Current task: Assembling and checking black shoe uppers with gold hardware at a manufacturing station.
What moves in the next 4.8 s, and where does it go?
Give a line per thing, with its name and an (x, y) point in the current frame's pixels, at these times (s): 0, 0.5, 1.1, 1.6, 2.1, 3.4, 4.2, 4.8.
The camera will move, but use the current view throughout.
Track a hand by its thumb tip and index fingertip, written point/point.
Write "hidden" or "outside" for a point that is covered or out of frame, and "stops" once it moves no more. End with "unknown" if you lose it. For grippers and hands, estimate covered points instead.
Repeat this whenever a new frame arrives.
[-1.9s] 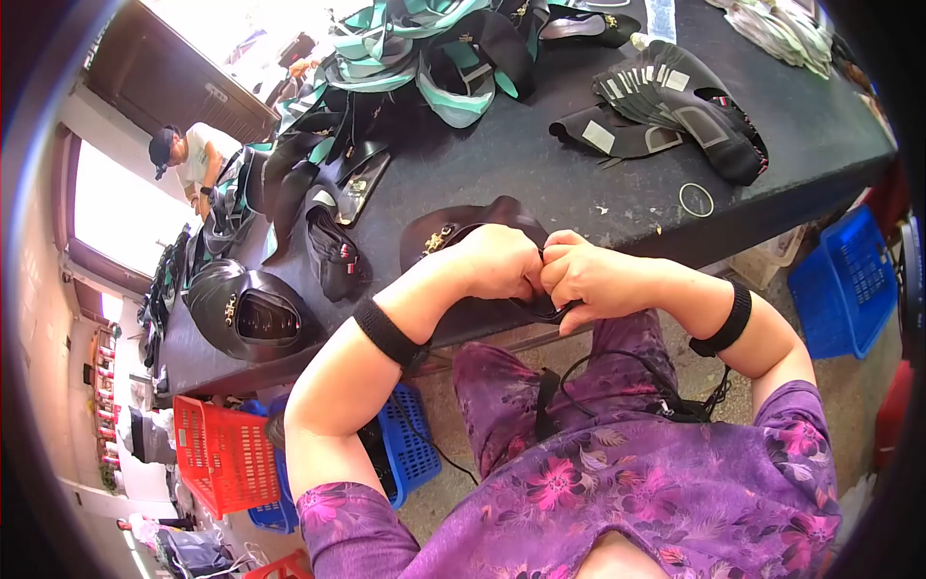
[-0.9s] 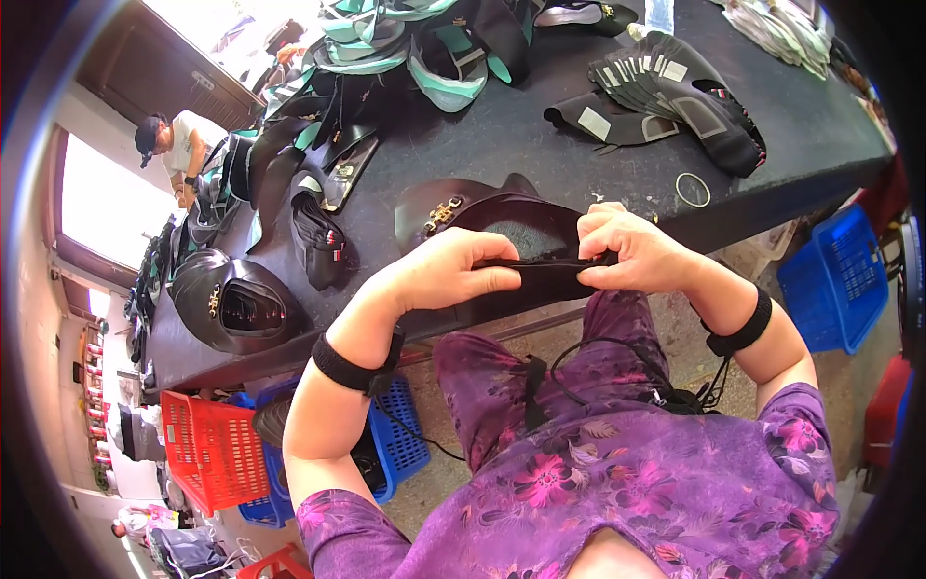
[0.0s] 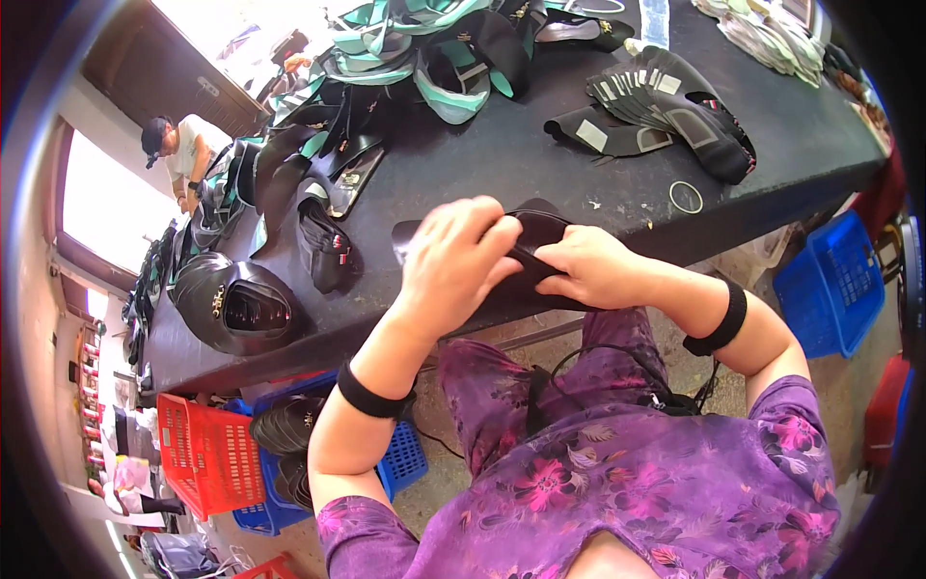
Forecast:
black shoe upper with gold buckle and striped heel tape: (518, 253) (486, 270) (472, 297) (468, 296) (449, 287) (472, 285) (514, 272) (497, 270)
left hand: (517, 262)/(509, 231) (463, 313)/(476, 274) (428, 314)/(433, 282) (425, 313)/(434, 288) (406, 316)/(404, 289) (405, 326)/(368, 252) (442, 297)/(461, 250) (424, 236)/(428, 194)
right hand: (543, 295)/(544, 274) (539, 312)/(523, 276) (528, 363)/(516, 331) (530, 363)/(525, 333) (527, 302)/(510, 253) (524, 270)/(484, 219) (611, 259)/(535, 246) (578, 192)/(527, 203)

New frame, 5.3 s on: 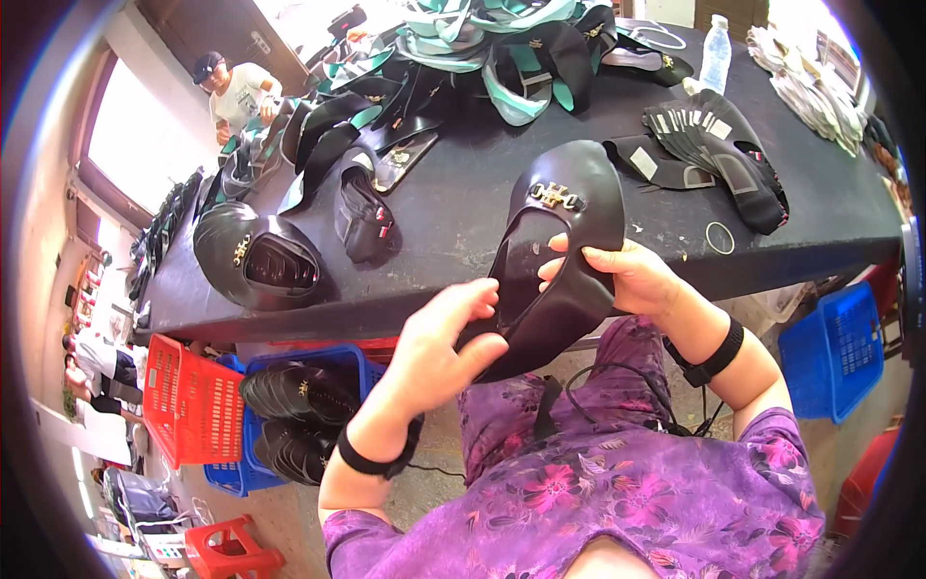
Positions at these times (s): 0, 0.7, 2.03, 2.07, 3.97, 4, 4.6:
black shoe upper with gold buckle and striped heel tape: (557, 261) (558, 201) (536, 212) (537, 215) (566, 193) stops
left hand: (489, 334)/(492, 284) (506, 322)/(498, 295) (518, 291)/(560, 263) (514, 290)/(555, 263) (627, 251)/(630, 211) (627, 251)/(633, 209) (626, 253)/(640, 216)
right hand: (590, 249)/(550, 245) (583, 173)/(571, 155) (605, 259)/(614, 209) (609, 257)/(618, 211) (656, 228)/(654, 214) stops

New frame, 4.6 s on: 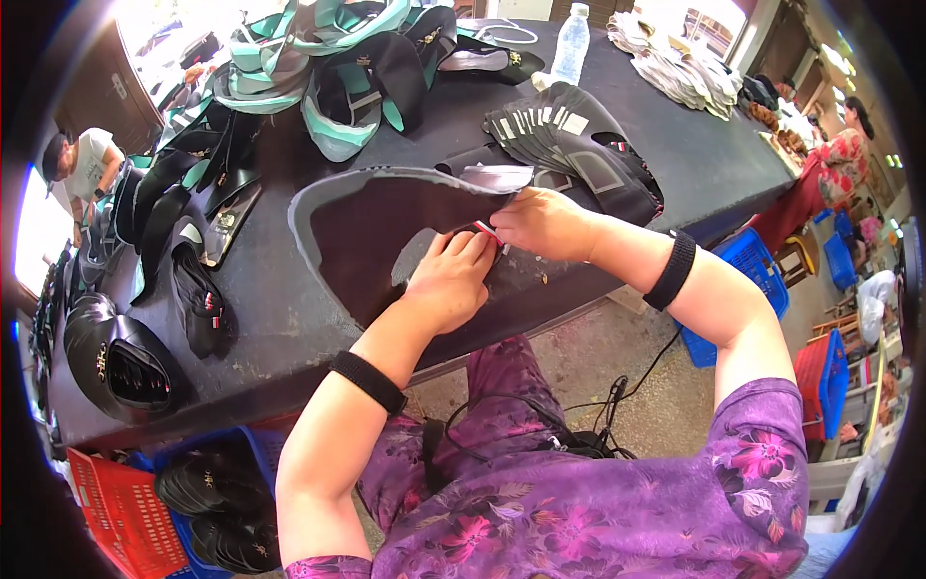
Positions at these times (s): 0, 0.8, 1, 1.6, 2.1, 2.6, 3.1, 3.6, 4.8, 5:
black shoe upper with gold buckle and striped heel tape: (398, 234) (402, 280) (367, 291) (342, 318) (345, 312) (308, 353) (190, 383) (133, 350) (123, 366) (123, 366)
black shoe upper with gold buckle and teal inside: (373, 87) (373, 87) (373, 87) (373, 87) (373, 87) (373, 87) (373, 87) (373, 87) (373, 72) (385, 52)
left hand: (480, 285)/(491, 240) (383, 272)/(364, 245) (321, 302)/(312, 263) (181, 225)/(159, 204) (269, 374)/(296, 330) (253, 389)/(256, 365) (158, 430)/(146, 410) (93, 368)/(102, 374) (309, 331)/(300, 318) (308, 328)/(299, 316)
right hand: (514, 244)/(513, 238) (410, 290)/(405, 256) (417, 267)/(417, 279) (387, 235)/(371, 240) (409, 264)/(401, 282) (359, 309)/(351, 314) (240, 315)/(232, 323) (304, 401)/(303, 405) (328, 149)/(340, 126) (374, 108)/(379, 83)

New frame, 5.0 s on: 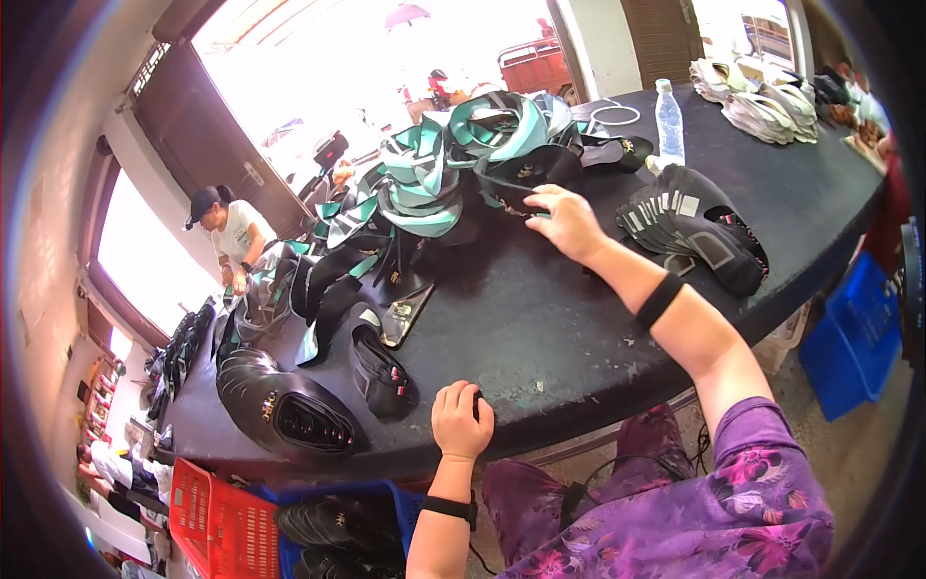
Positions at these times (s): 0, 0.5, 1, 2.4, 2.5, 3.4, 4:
black shoe upper with gold buckle and teal inside: (528, 177) (531, 228) (509, 297) (291, 384) (251, 406) (485, 360) (489, 359)
black shoe upper with gold buckle and teal inside: hidden (545, 272) (533, 320) (445, 325) (500, 303) (527, 253) (527, 253)
left hand: (482, 401)/(475, 391) (482, 401)/(467, 382) (550, 412)/(493, 365) (275, 449)/(256, 425) (241, 462)/(233, 431) (514, 426)/(490, 417) (503, 434)/(481, 399)
right hand: (529, 224)/(528, 202) (580, 168)/(566, 163) (511, 253)/(488, 215) (519, 307)/(519, 296) (538, 294)/(540, 279) (699, 253)/(697, 238) (761, 295)/(763, 278)

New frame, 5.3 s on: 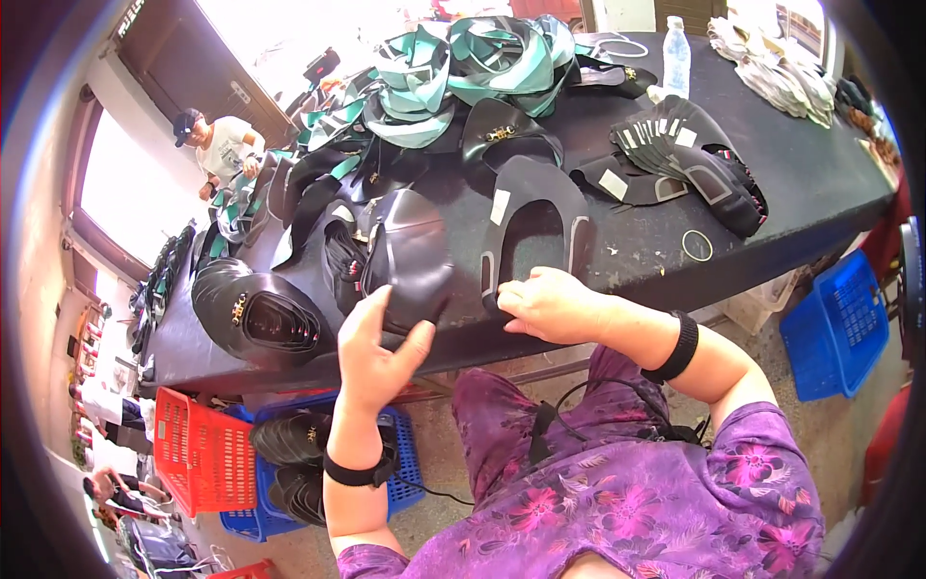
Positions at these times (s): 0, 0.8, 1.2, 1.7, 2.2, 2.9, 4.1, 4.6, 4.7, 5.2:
black shoe upper with gold buckle and teal inside: (408, 261) (548, 234) (528, 258) (534, 267) (527, 263) (525, 233) (534, 249) (525, 241) stops
black U-shaped shoe lining with gray patches: (535, 210) (526, 277) (526, 277) (526, 277) (525, 281) (542, 250) (532, 267) (510, 258) (508, 253) (515, 244)
left hand: (432, 329)/(402, 290) (531, 396)/(519, 344) (517, 404)/(521, 393) (522, 383)/(522, 349) (538, 374)/(542, 315) (539, 313)/(540, 305) (554, 372)/(544, 337) (528, 355)/(519, 318) (525, 350)/(516, 314) (520, 342)/(509, 305)
right hand: (512, 326)/(508, 305) (599, 238)/(586, 218) (602, 252)/(576, 242) (587, 230)/(570, 230) (567, 218)/(559, 212) (556, 173)/(560, 177) (577, 337)/(562, 336) (553, 339)/(535, 311) (552, 338)/(535, 310) (542, 335)/(528, 305)

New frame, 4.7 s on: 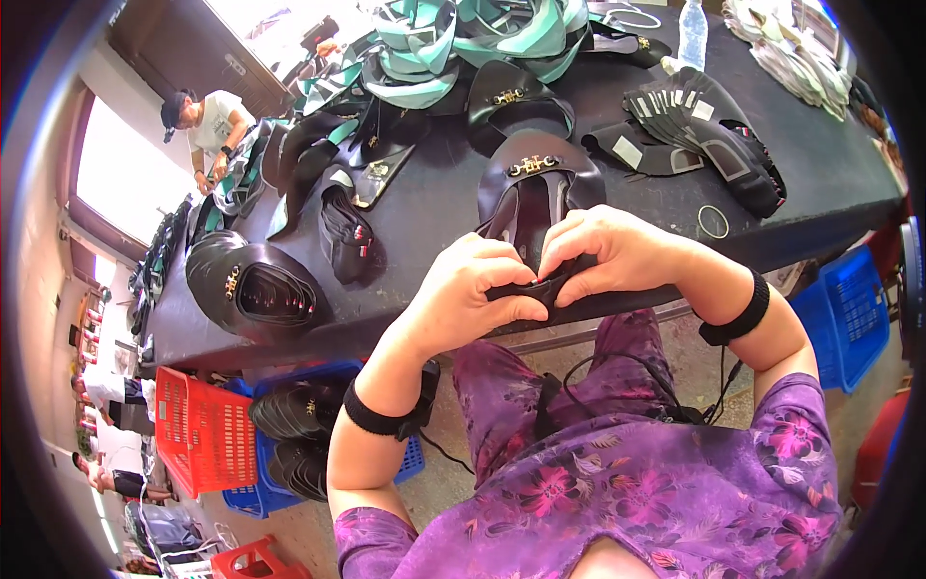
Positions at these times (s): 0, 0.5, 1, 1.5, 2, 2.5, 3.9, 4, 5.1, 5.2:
black shoe upper with gold buckle and teal inside: (538, 200) (539, 198) (542, 196) (544, 197) (541, 199) (539, 197) (542, 217) (535, 214) (560, 287) (562, 288)
black U-shaped shoe lining with gray patches: (532, 214) (540, 204) (545, 206) (550, 207) (543, 210) (543, 210) (532, 253) (513, 254) (559, 273) (562, 274)
left hand: (538, 323)/(528, 284) (532, 314)/(521, 274) (539, 313)/(521, 274) (543, 311)/(524, 277) (544, 303)/(529, 281) (541, 300)/(526, 287) (538, 350)/(520, 327) (534, 348)/(517, 324) (517, 393)/(529, 365) (517, 395)/(529, 368)
right hand: (567, 311)/(549, 280) (556, 308)/(542, 274) (555, 305)/(541, 272) (558, 303)/(542, 274) (555, 302)/(547, 273) (553, 307)/(551, 276) (555, 324)/(536, 295) (562, 309)/(544, 280) (570, 284)/(544, 279) (568, 286)/(542, 281)

